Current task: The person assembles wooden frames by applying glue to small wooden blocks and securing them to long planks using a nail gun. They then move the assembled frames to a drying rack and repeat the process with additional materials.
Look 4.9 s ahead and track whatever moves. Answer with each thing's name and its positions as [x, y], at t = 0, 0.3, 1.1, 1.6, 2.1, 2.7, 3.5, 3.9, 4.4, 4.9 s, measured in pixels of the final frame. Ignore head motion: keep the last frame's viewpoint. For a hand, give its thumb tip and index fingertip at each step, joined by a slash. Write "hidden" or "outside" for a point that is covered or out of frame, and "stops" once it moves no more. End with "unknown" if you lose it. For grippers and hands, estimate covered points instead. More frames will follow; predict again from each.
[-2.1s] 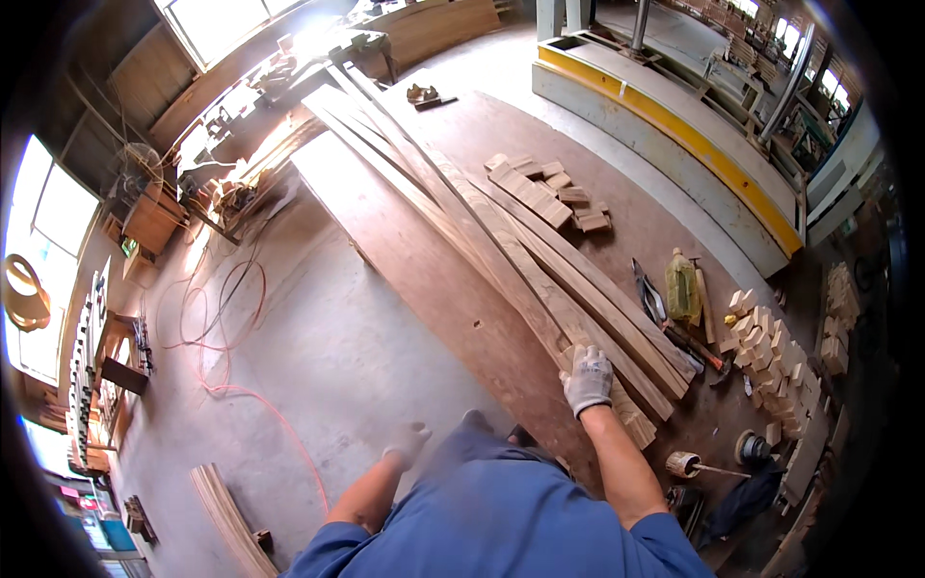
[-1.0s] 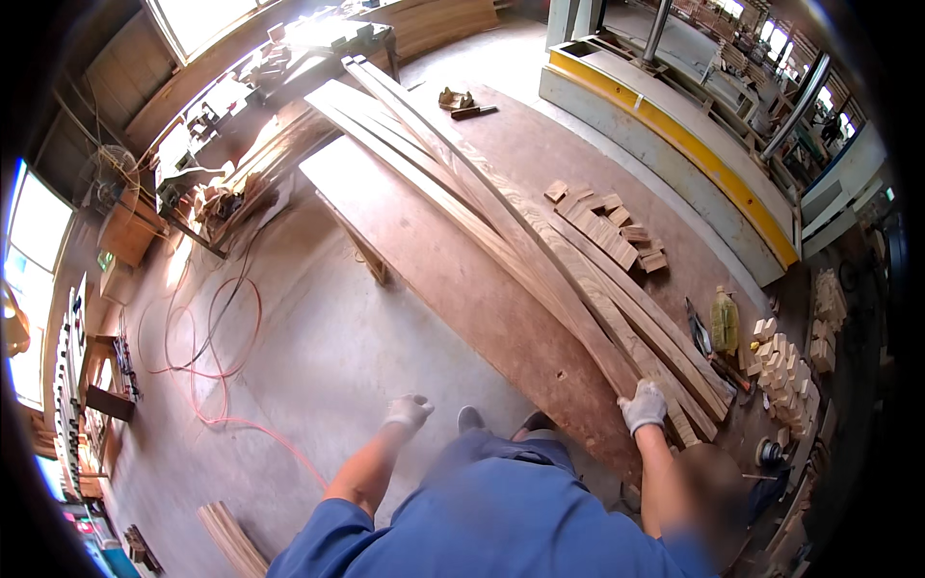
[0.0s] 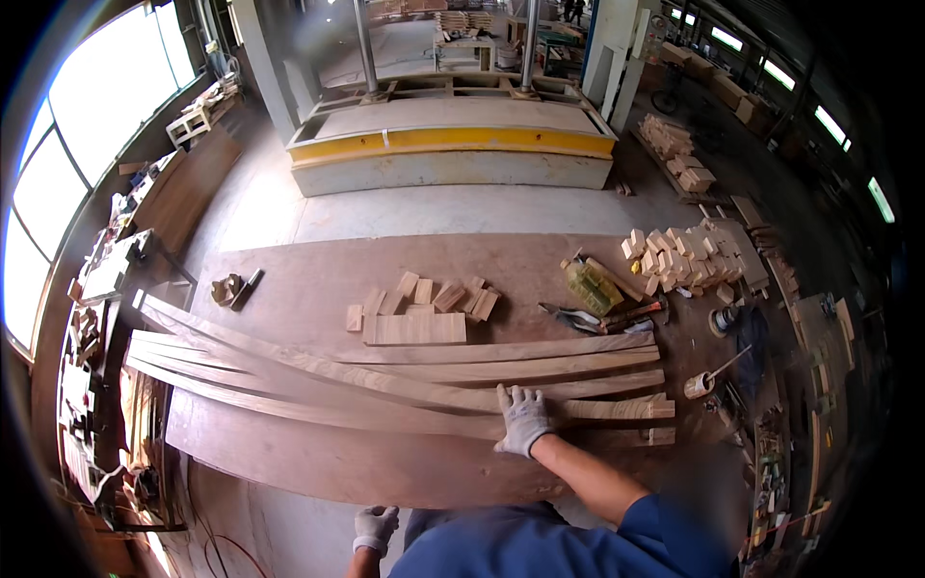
long wooden plank with end blocks: [361, 409] [345, 411] [352, 424] [373, 441] [356, 453] [371, 575] outside outside hidden hidden
long wooden plank with end blocks: [369, 381] [352, 382] [357, 414] [377, 431] [361, 443] [366, 565] outside outside hidden hidden
left hand: [393, 507]/[396, 513] [361, 486]/[363, 492] [342, 444]/[369, 450] [380, 433]/[399, 433] [392, 446]/[391, 437] [330, 530]/[336, 555] outside outside unknown
right hand: [501, 444]/[507, 386] [502, 446]/[508, 398] [502, 491]/[509, 453] [542, 540]/[557, 499] [550, 560]/[569, 516] [634, 488]/[618, 456] [352, 577]/[302, 575] outside outside unknown

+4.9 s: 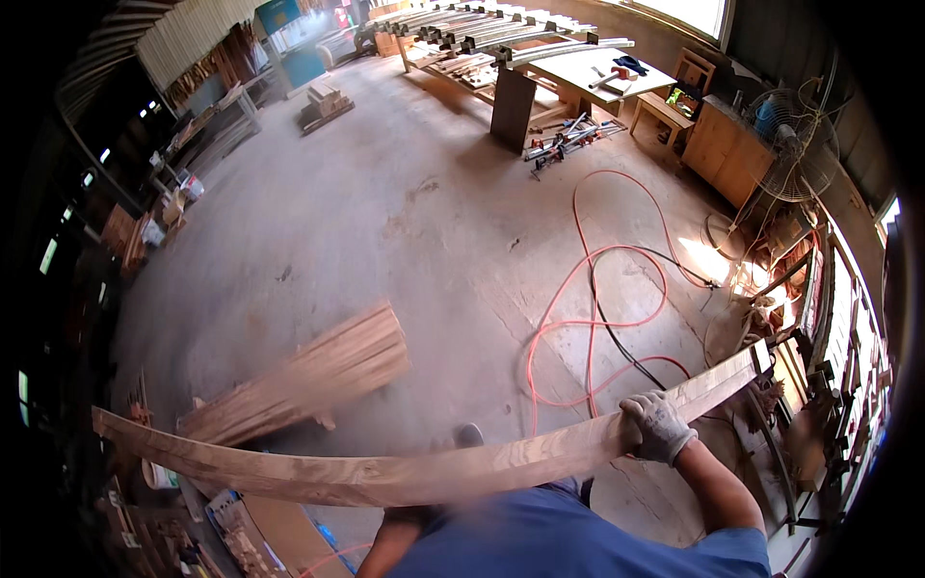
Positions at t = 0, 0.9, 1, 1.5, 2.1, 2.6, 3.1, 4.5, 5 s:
long wooden plank with end blocks: [434, 484] [428, 210] [424, 195] [396, 124] [418, 78] [420, 54] [439, 37] [447, 37] [459, 45]
long wooden plank with end blocks: [434, 471] [427, 205] [423, 191] [398, 123] [420, 76] [423, 54] [443, 35] [449, 36] [462, 40]
left hand: [406, 446]/[400, 447] [428, 195]/[425, 198] [421, 179]/[424, 186] [392, 115]/[398, 112] [424, 75]/[426, 70] [438, 50]/[445, 46] [451, 40]/[462, 41] [440, 40]/[447, 43] [438, 35]/[439, 37]
right hand: [632, 446]/[624, 408] [562, 198]/[549, 178] [555, 189]/[543, 169] [510, 135]/[510, 115] [499, 96]/[509, 81] [483, 74]/[498, 56] [482, 50]/[499, 42] [461, 34]/[470, 40] [462, 36]/[469, 45]

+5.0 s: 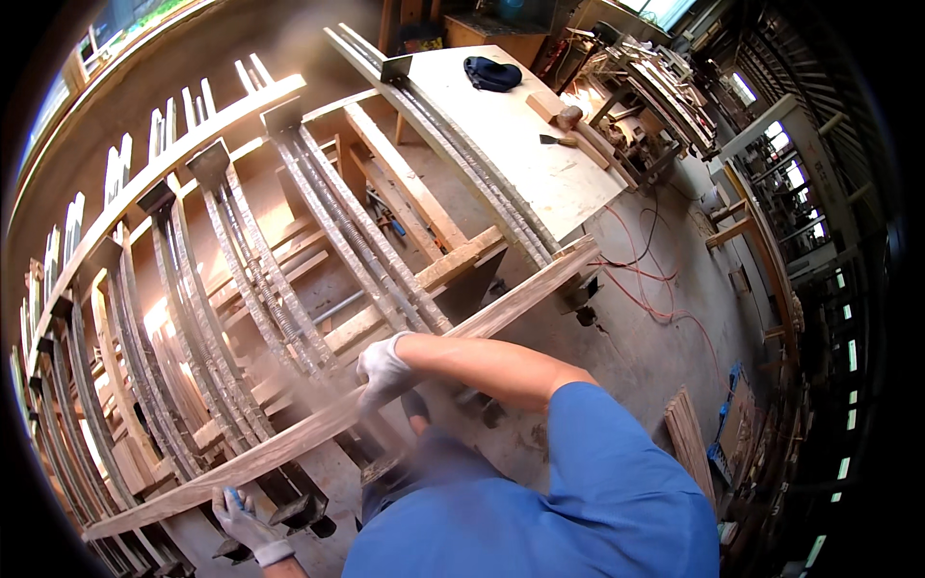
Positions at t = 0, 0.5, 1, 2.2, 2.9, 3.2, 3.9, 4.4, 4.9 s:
long wooden plank with end blocks: [332, 423] [334, 418] [348, 407] [360, 435] [364, 439] [367, 439] [219, 532] [215, 530] [220, 525]
long wooden plank with end blocks: [328, 415] [331, 411] [345, 399] [328, 378] stops
left hand: [227, 488]/[219, 484] [244, 473]/[235, 440] [231, 475]/[228, 451] [265, 513]/[246, 491] [268, 514]/[258, 492] [270, 511]/[260, 491] [280, 486]/[278, 480] stops
right hand: [372, 412]/[377, 388] [369, 415]/[378, 384] [423, 354]/[421, 352] [410, 420]/[418, 388] [423, 422]/[425, 394] [425, 418]/[427, 392] [419, 424]/[418, 408] [414, 437]/[414, 415] [431, 407]/[430, 390]

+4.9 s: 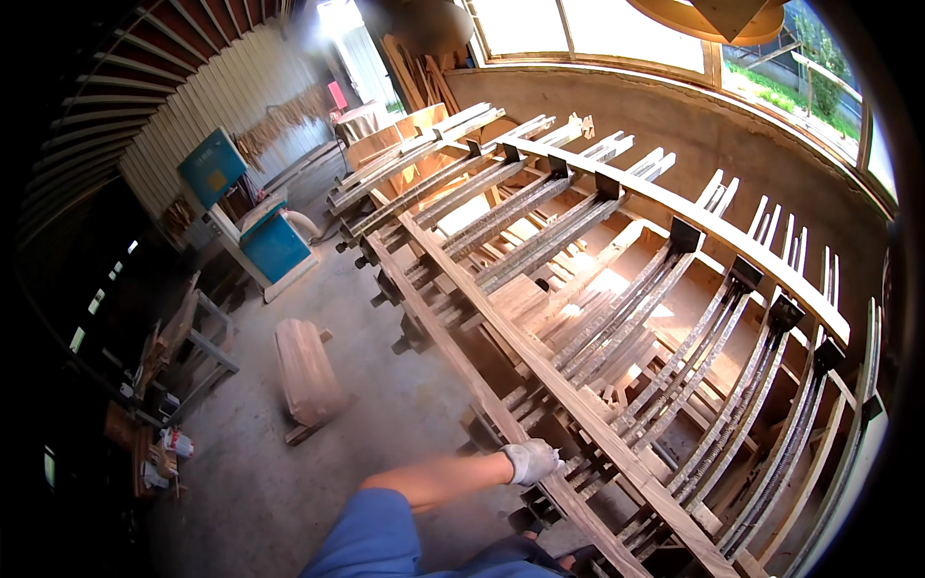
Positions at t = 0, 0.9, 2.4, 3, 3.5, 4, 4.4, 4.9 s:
long wooden plank with end blocks: [488, 400] [535, 468] [610, 558] stops
long wooden plank with end blocks: [552, 377] [552, 377] [552, 377] [552, 377] [643, 498] [640, 495] [637, 498] [628, 501]
left hand: [542, 471]/[548, 467] [545, 471]/[551, 468] [508, 448]/[525, 441] [510, 445]/[528, 445] [559, 438]/[577, 429] [580, 452]/[611, 427] [576, 447]/[603, 436] [567, 449]/[585, 436]
right hand: outside outside outside outside [675, 552]/[702, 537] [690, 540]/[692, 538] [692, 543]/[697, 539] [667, 559]/[685, 548]

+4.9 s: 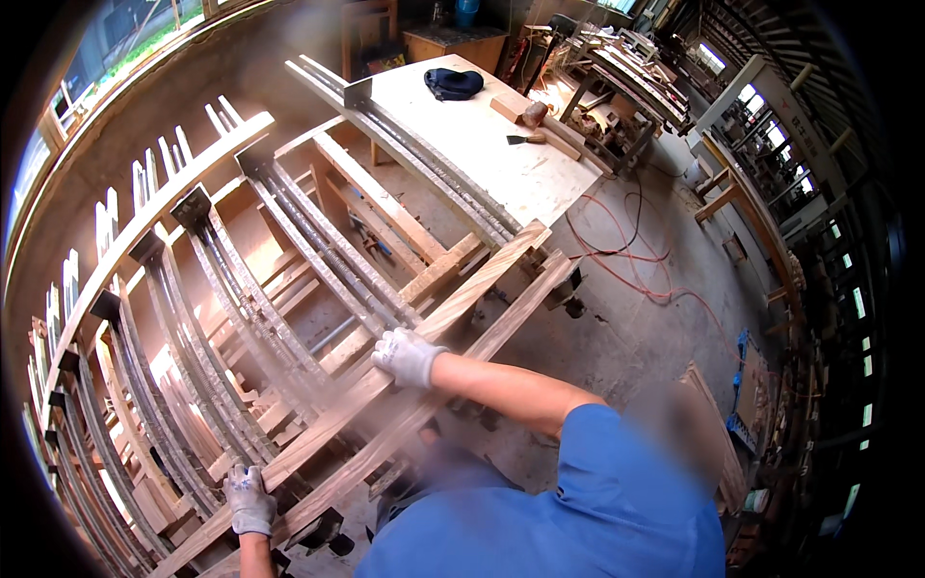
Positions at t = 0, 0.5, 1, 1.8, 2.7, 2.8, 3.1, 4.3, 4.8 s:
long wooden plank with end blocks: [337, 416] [345, 428] [347, 425] [347, 424] [345, 425] [345, 425] [343, 425] [201, 522] [201, 522]
left hand: [273, 493]/[258, 476] [272, 515]/[245, 486] [252, 520]/[243, 499] [255, 520]/[243, 499] [249, 520]/[243, 500] [249, 520]/[243, 500] [252, 521]/[242, 498] outside outside
right hand: [395, 385]/[385, 365] [402, 398]/[396, 375] [401, 400]/[397, 377] [400, 400]/[395, 376] [399, 401]/[393, 377] [399, 401]/[393, 377] [399, 400]/[394, 376] outside outside

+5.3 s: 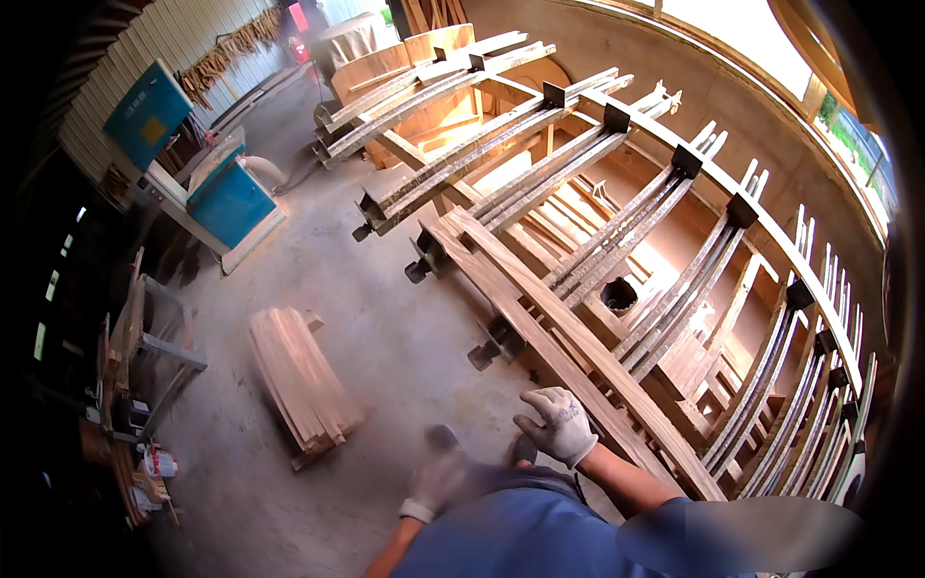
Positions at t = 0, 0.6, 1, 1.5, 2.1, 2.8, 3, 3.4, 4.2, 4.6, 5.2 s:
left hand: [464, 475]/[454, 462] [418, 341]/[413, 324] [413, 281]/[408, 259] [422, 279]/[428, 260] [434, 306]/[440, 300] [425, 324]/[431, 316] [428, 322]/[433, 318] [420, 334]/[424, 325] [426, 319]/[433, 306] [439, 309]/[445, 301] [439, 303]/[444, 304]
right hand: [519, 421]/[525, 400] [480, 343]/[490, 320] [493, 305]/[520, 259] [490, 315]/[531, 267] [582, 220]/[577, 238] [614, 184]/[598, 201] [641, 198]/[631, 225] [627, 182]/[623, 212] [589, 161]/[581, 178] [487, 247]/[525, 221] [477, 293]/[505, 242]

